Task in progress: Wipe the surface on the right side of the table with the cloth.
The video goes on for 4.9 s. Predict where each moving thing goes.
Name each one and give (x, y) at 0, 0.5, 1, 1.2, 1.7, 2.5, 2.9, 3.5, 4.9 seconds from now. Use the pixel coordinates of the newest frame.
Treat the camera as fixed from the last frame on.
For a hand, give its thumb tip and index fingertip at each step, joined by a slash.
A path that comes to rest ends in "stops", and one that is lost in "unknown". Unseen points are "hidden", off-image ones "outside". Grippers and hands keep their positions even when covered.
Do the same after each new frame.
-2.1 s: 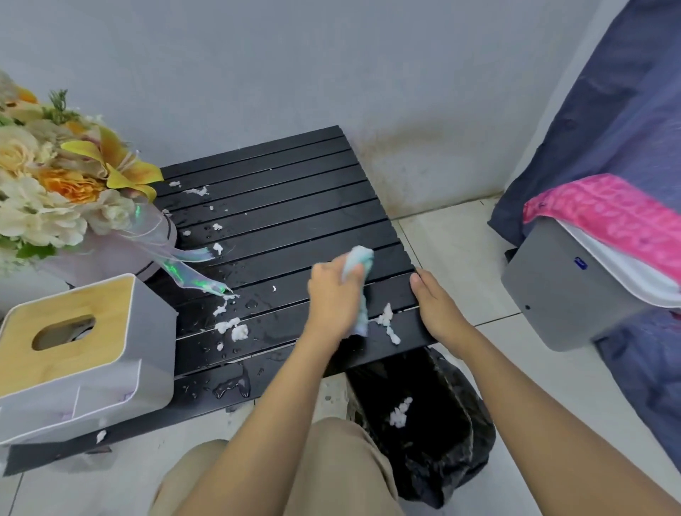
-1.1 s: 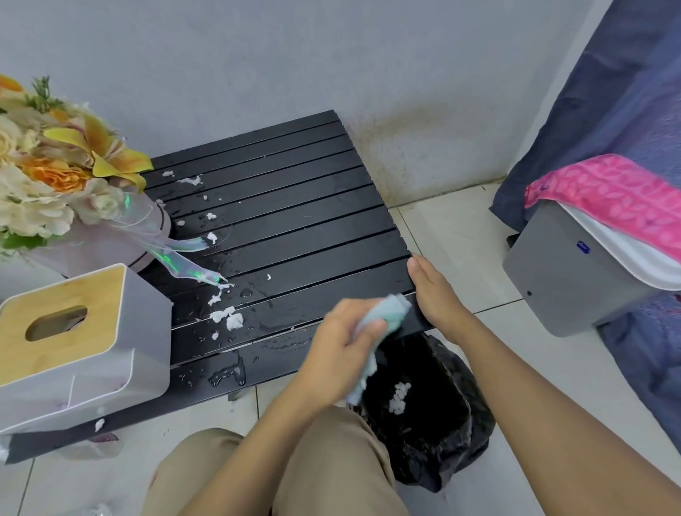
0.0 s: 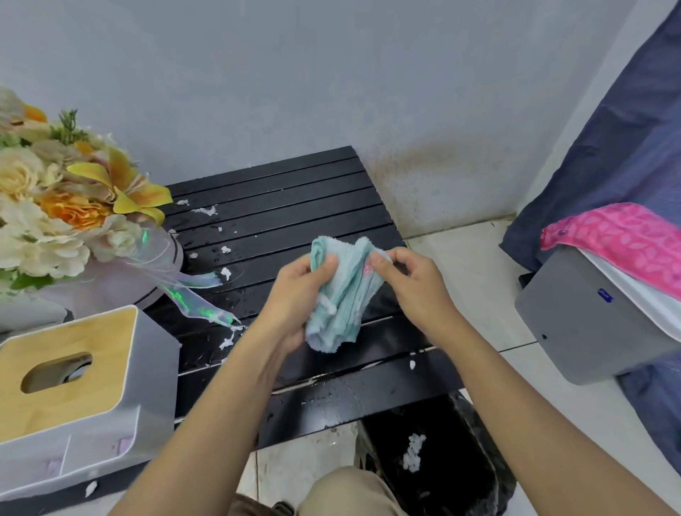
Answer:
light teal cloth: (343, 291) (360, 278) (380, 279) (374, 263) (366, 245) (327, 186) (270, 167) (280, 180) (317, 173)
left hand: (337, 260)/(347, 267) (354, 308)/(359, 266) (383, 291)/(379, 264) (389, 263)/(360, 229) (376, 253)/(366, 231) (322, 202)/(315, 180) (276, 179)/(269, 180) (277, 187)/(270, 175) (318, 175)/(323, 169)
right hand: (372, 255)/(368, 270) (383, 238)/(385, 255) (390, 240)/(392, 246) (403, 220)/(402, 233) (390, 217)/(389, 205) (378, 199)/(379, 184) stops

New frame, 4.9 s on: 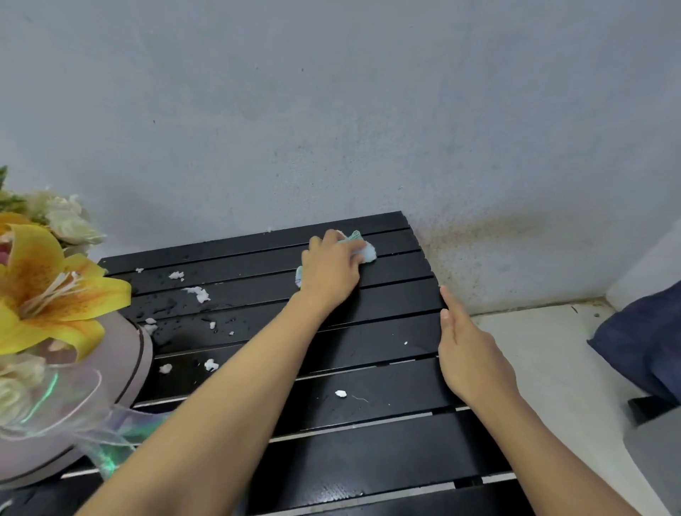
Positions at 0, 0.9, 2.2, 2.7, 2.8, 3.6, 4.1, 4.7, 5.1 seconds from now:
light teal cloth: (354, 251) (364, 264) (349, 286) (358, 377) (355, 379) (345, 286) (314, 345) (410, 347) (473, 510)
left hand: (356, 255)/(363, 245) (368, 272)/(367, 259) (340, 298)/(348, 271) (347, 396)/(365, 365) (341, 387)/(358, 361) (342, 298)/(345, 282) (314, 345)/(322, 321) (410, 362)/(418, 335) (469, 514)/(496, 490)
right hand: (447, 310)/(442, 282) (447, 310)/(441, 284) (451, 310)/(444, 284) (457, 314)/(448, 291) (466, 339)/(461, 311) (486, 397)/(470, 358) (523, 437)/(505, 389) outside/(547, 486) outside/(544, 485)

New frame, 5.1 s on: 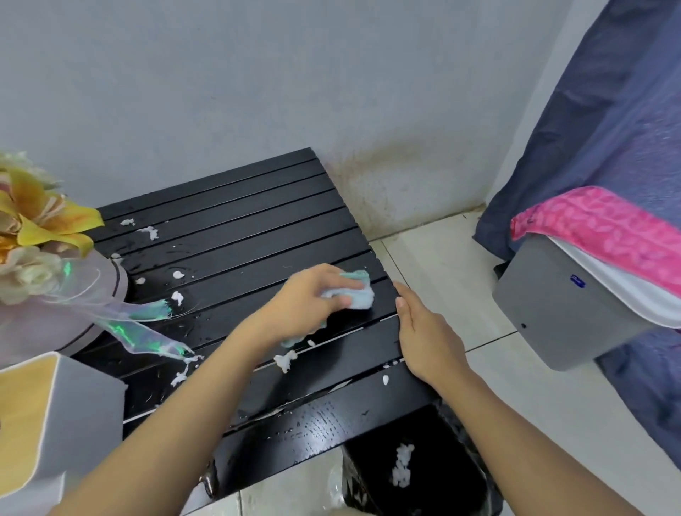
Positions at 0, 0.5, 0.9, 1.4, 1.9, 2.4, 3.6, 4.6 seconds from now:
light teal cloth: (351, 291) (364, 334) (375, 370) (389, 378) (340, 245) (281, 279) (268, 306) (260, 319)
left hand: (348, 292)/(363, 280) (358, 342)/(369, 319) (370, 384)/(378, 357) (383, 399)/(397, 367) (333, 259)/(334, 237) (278, 287)/(281, 269) (262, 314)/(267, 299) (256, 338)/(265, 321)
right hand: (403, 297)/(394, 279) (401, 300)/(398, 287) (411, 332)/(398, 328) (416, 332)/(401, 330) (416, 331)/(394, 329) (420, 329)/(396, 322) (385, 265)/(384, 274) (386, 262)/(402, 288)

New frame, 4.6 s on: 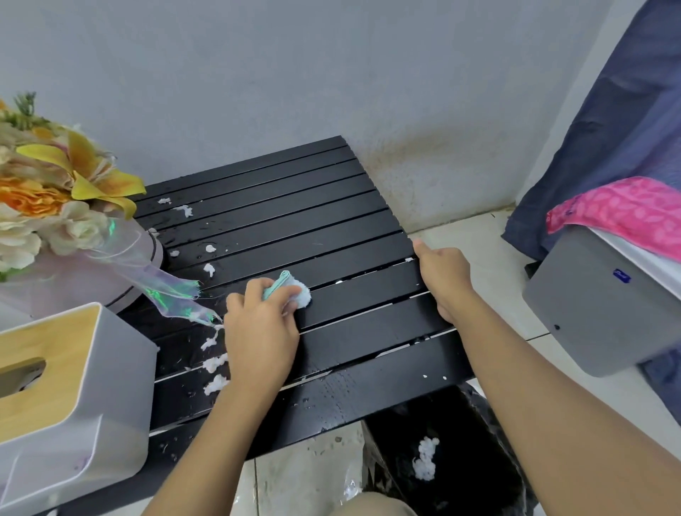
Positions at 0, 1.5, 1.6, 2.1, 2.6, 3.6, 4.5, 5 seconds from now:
light teal cloth: (289, 290) (370, 257) (371, 259) (388, 236) (396, 255) (413, 274) (391, 309) (402, 348)
left hand: (285, 309)/(295, 293) (377, 218)/(389, 217) (377, 218)/(391, 218) (394, 247)/(402, 240) (402, 266)/(411, 260) (418, 275)/(425, 267) (393, 306)/(401, 297) (408, 352)/(417, 341)
right hand: (419, 240)/(435, 265) (420, 269)/(425, 269) (417, 269)/(412, 251) (409, 274)/(402, 253) (407, 278)/(402, 251) (455, 291)/(440, 306) (477, 328)/(455, 349) (477, 333)/(447, 344)

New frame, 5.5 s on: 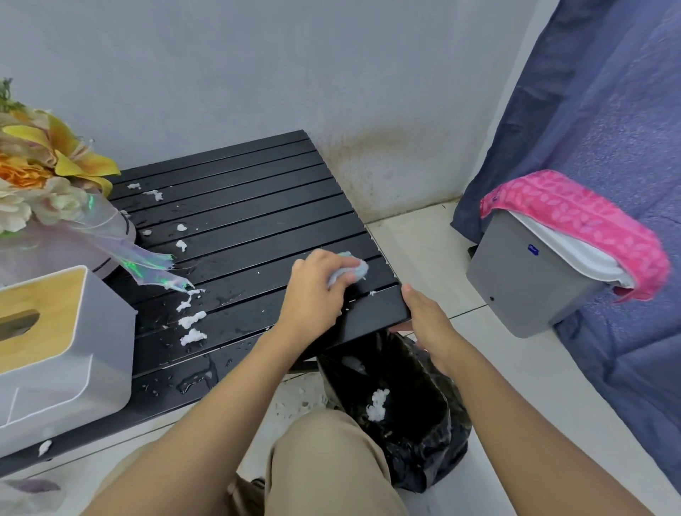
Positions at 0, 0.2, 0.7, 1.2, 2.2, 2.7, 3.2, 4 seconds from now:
light teal cloth: (350, 271) (356, 280) (339, 281) (361, 287) (368, 322) (322, 262) (319, 311) (283, 317)
left hand: (351, 269)/(361, 261) (357, 287)/(364, 277) (341, 280)/(352, 272) (362, 303)/(379, 292) (372, 322)/(386, 313) (330, 256)/(334, 254) (330, 319)/(343, 293) (248, 277)/(237, 253)
right hand: (407, 285)/(385, 296) (408, 286)/(386, 295) (398, 292)/(386, 287) (391, 266)/(375, 281) (390, 267)/(381, 285) (391, 266)/(385, 285) (393, 260)/(391, 263) (282, 277)/(287, 259)

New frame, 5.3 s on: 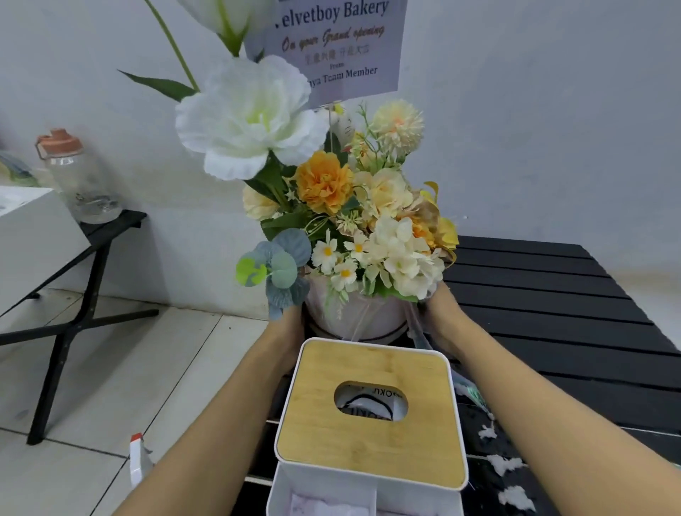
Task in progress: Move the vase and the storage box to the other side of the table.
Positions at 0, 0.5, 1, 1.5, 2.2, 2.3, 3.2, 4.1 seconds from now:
flower bouquet in pink vase: hidden (428, 112) (654, 211) (634, 272) (570, 203) (559, 200) (575, 193) (575, 193)

